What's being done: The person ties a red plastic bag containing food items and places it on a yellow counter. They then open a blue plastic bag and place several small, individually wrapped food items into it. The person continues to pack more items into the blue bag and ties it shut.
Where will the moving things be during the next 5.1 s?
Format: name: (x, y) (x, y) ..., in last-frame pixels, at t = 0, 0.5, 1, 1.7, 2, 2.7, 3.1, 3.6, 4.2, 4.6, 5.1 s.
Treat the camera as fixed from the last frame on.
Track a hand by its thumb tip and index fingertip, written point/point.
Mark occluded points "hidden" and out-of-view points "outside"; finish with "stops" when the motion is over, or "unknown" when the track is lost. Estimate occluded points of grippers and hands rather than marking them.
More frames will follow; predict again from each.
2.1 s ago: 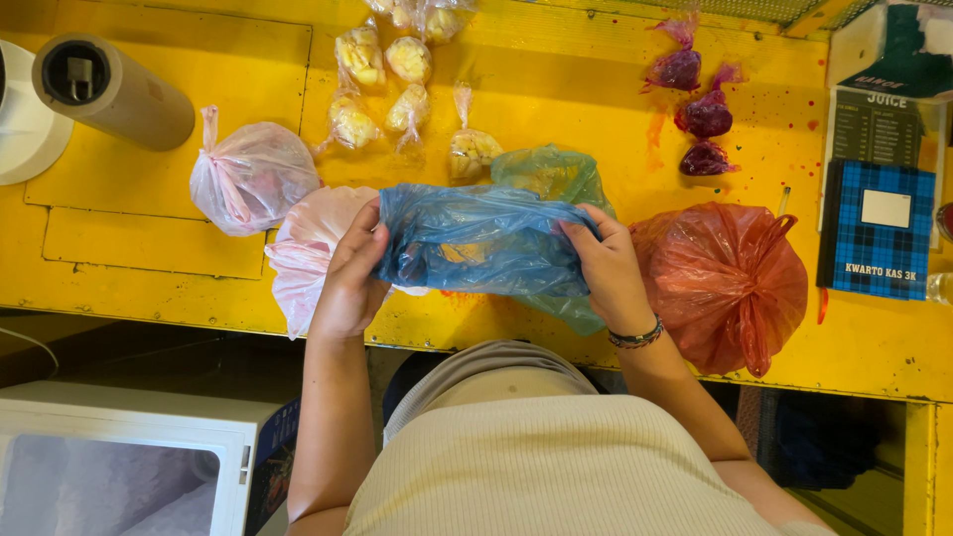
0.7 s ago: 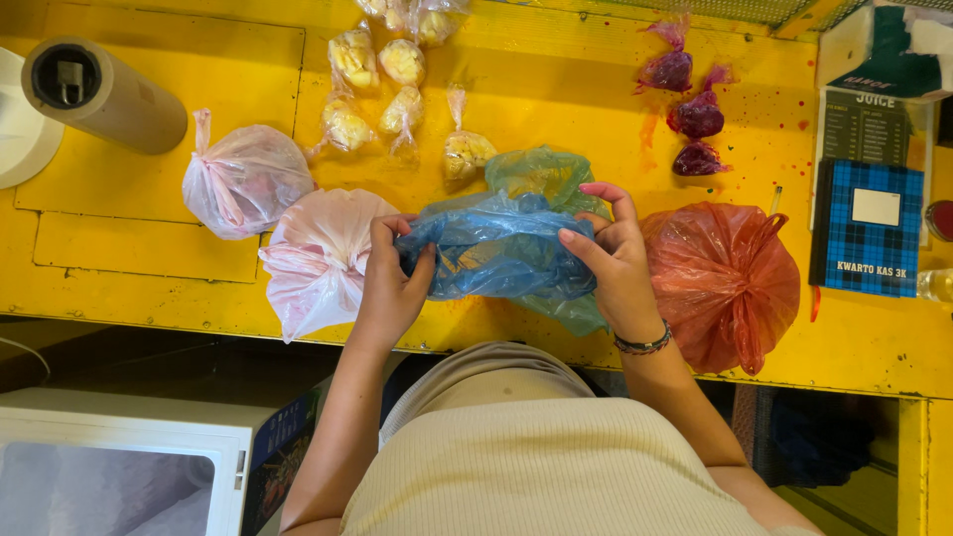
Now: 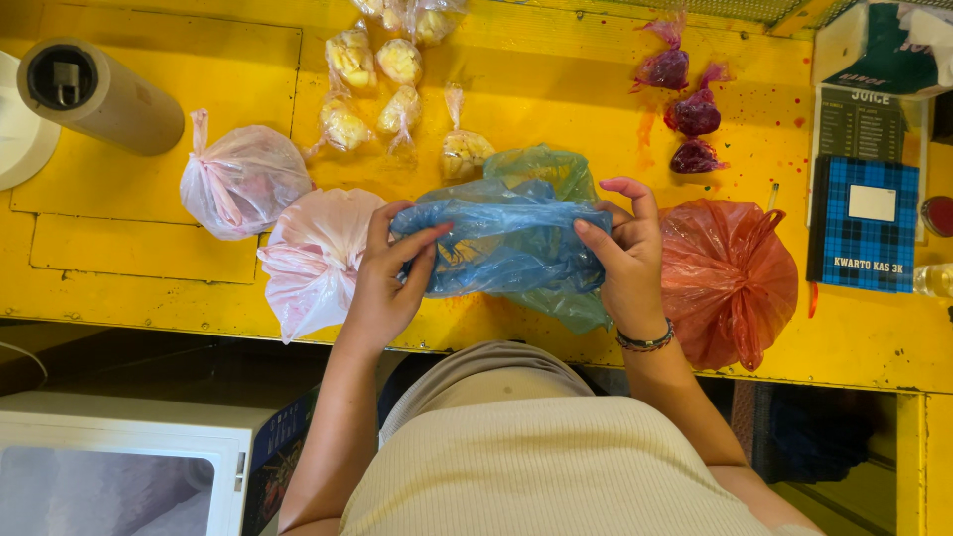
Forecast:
blue plastic bag: (503, 241) (508, 232) (494, 221) (485, 212) (488, 217) (500, 233) (496, 236) (511, 229) (518, 244) (501, 234) (496, 236)
left hand: (431, 253)/(447, 229) (449, 260)/(438, 211) (454, 258)/(397, 183) (448, 259)/(352, 202) (431, 250)/(325, 200) (424, 249)/(432, 213) (436, 257)/(409, 193) (397, 237)/(392, 192) (449, 260)/(449, 238) (403, 242)/(403, 218) (397, 247)/(398, 214)
right hand: (579, 228)/(606, 186) (580, 233)/(607, 193) (593, 262)/(604, 172) (553, 273)/(588, 173) (560, 264)/(572, 205) (566, 264)/(576, 248) (564, 261)/(579, 243) (569, 258)/(578, 230) (575, 254)/(582, 235) (571, 249)/(589, 250) (574, 241)/(581, 224)

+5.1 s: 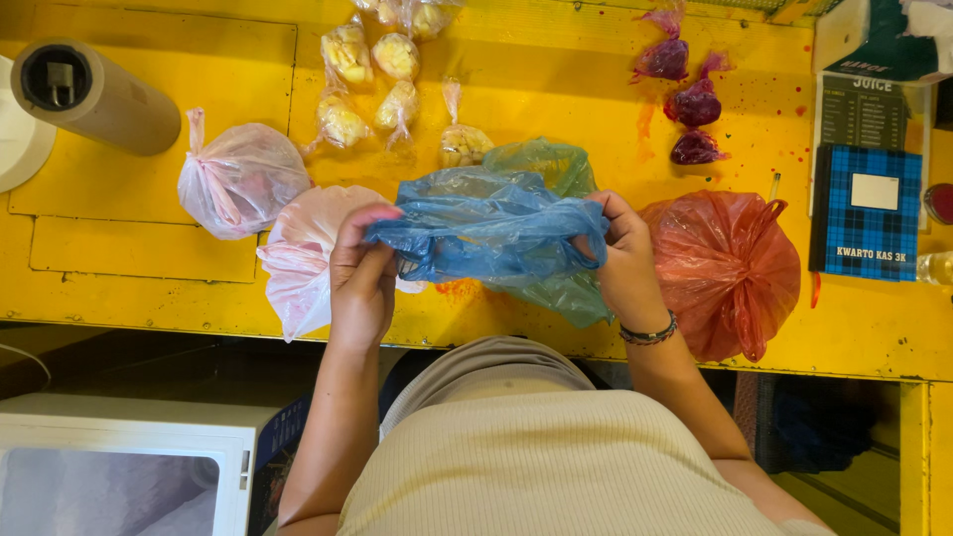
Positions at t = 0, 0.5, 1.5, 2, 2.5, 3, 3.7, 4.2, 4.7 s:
blue plastic bag: (491, 229) (501, 232) (554, 207) (568, 210) (573, 202) (569, 198) (567, 205) stops
small purple food packet: (694, 147) (694, 147) (694, 147) (689, 146) (683, 147) (682, 149) (668, 164) (660, 165) (660, 163)
small purple food packet: (694, 103) (694, 103) (694, 103) (694, 103) (694, 103) (694, 103) (690, 116) (680, 123) (684, 124)
left hand: (392, 243)/(392, 209) (443, 254)/(421, 195) (510, 231)/(502, 188) (529, 224)/(522, 180) (533, 217)/(527, 172) (532, 211)/(525, 168) (529, 215)/(522, 174) stops
right hand: (571, 233)/(577, 216) (579, 230)/(588, 214) (632, 212)/(643, 182) (658, 156)/(687, 127) (671, 175)/(690, 123) (676, 179)/(690, 129) (664, 182)/(677, 148) (646, 185)/(668, 154) (643, 185)/(669, 150)

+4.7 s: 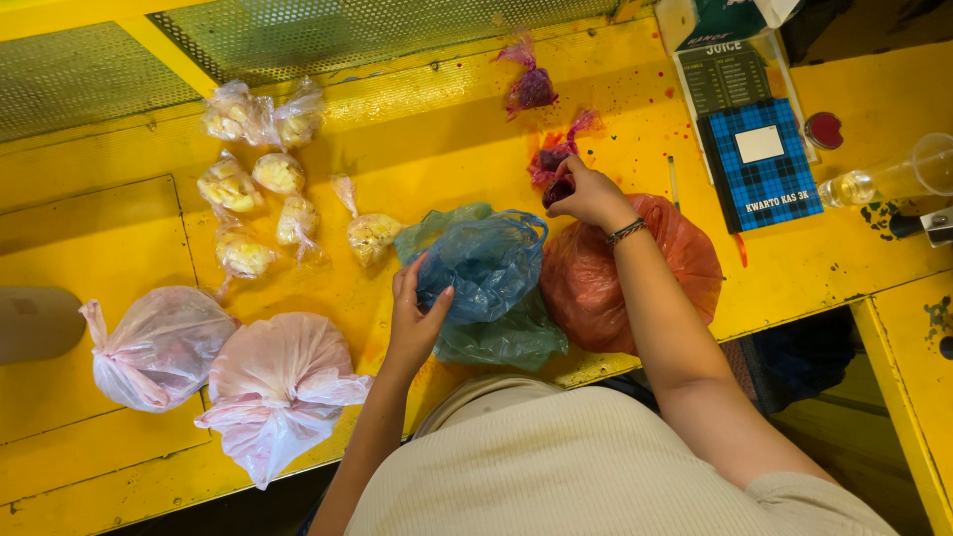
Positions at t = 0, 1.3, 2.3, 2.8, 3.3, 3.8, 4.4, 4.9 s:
blue plastic bag: (481, 266) (461, 278) (456, 280) (461, 279) (474, 274) stops
small purple food packet: (558, 189) (485, 246) (468, 274) (473, 267) stops
small purple food packet: (554, 158) (554, 158) (554, 158) (554, 158) (554, 158) (543, 164) (541, 176) (539, 185)
right hand: (551, 215)/(562, 176) (484, 286)/(485, 231) (480, 307)/(460, 255) (485, 280)/(484, 252) (522, 203)/(524, 171) (538, 191)/(552, 142) (547, 191)/(551, 161) (538, 202)/(546, 171)

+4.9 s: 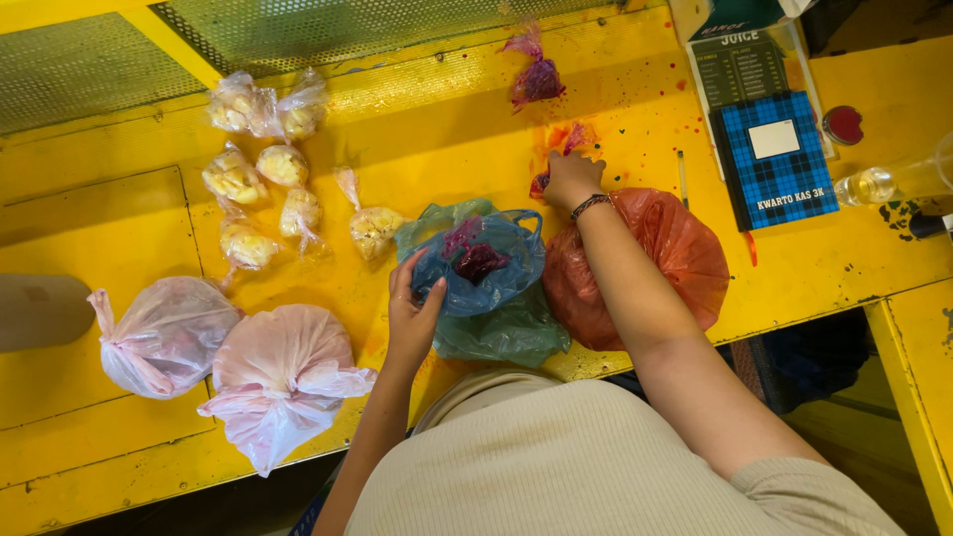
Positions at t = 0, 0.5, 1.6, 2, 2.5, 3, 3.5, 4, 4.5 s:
blue plastic bag: (478, 268) (479, 272) (477, 278) (470, 284) (461, 289) (453, 292) (451, 293) (452, 286) (473, 287)
small purple food packet: (546, 180) (541, 182) (511, 236) (483, 269) (460, 284) (452, 291) (451, 297) (448, 307) (462, 373)
right hand: (546, 197)/(554, 165) (547, 199)/(552, 176) (511, 230)/(511, 196) (490, 260)/(485, 225) (475, 283)/(472, 252) (469, 294)/(466, 264) (467, 300)/(462, 267) (465, 286)/(465, 266) (466, 218)/(472, 208)

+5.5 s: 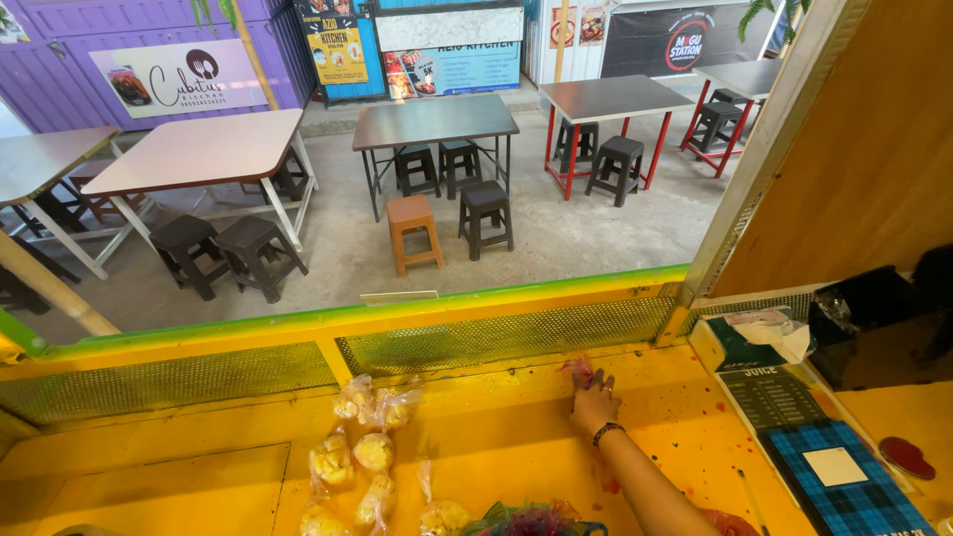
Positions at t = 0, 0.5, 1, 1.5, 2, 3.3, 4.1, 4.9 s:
small purple food packet: (585, 381) (589, 387) (591, 396) (587, 407) (588, 421) (590, 474) (590, 481) (592, 483)
right hand: (574, 411)/(578, 370) (578, 415)/(585, 386) (583, 422)/(587, 405) (584, 423)/(585, 417) (576, 438)/(585, 427) (580, 489)/(592, 478) (584, 492)/(592, 482) (592, 478)/(589, 479)

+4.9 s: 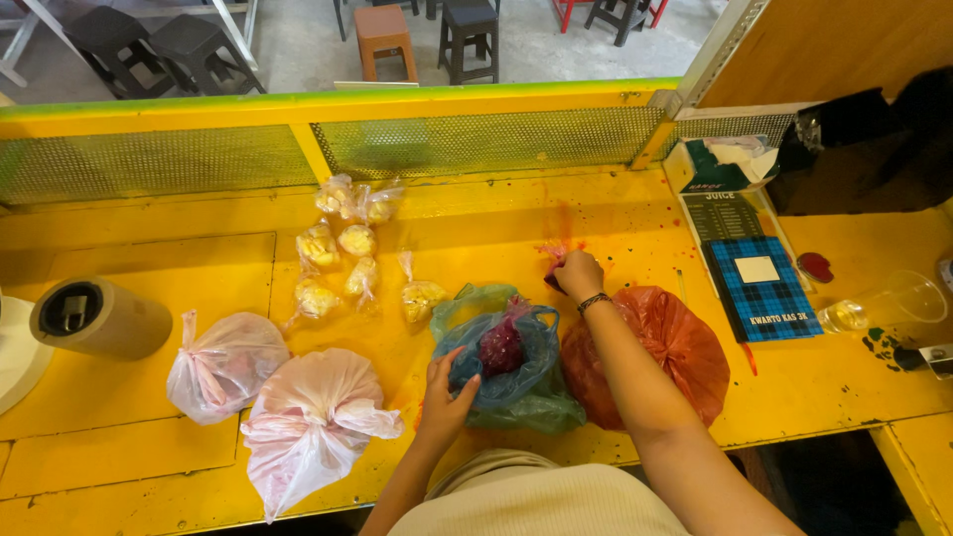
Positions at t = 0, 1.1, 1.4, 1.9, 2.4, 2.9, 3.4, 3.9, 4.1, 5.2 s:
blue plastic bag: (497, 354) (499, 362) (500, 365) (494, 363) (490, 365) (485, 363) (484, 360) (489, 372) stops
small purple food packet: (557, 272) (524, 290) (520, 305) (502, 335) (498, 347) (491, 345) (487, 348) (485, 355) (485, 353) (491, 362)
right hand: (557, 273)/(554, 274) (524, 286)/(522, 282) (521, 302)/(518, 296) (505, 331)/(503, 325) (497, 344)/(496, 336) (489, 361)/(489, 341) (488, 360)/(485, 356) (481, 384)/(484, 384) (481, 384)/(483, 383) (527, 328)/(525, 318)

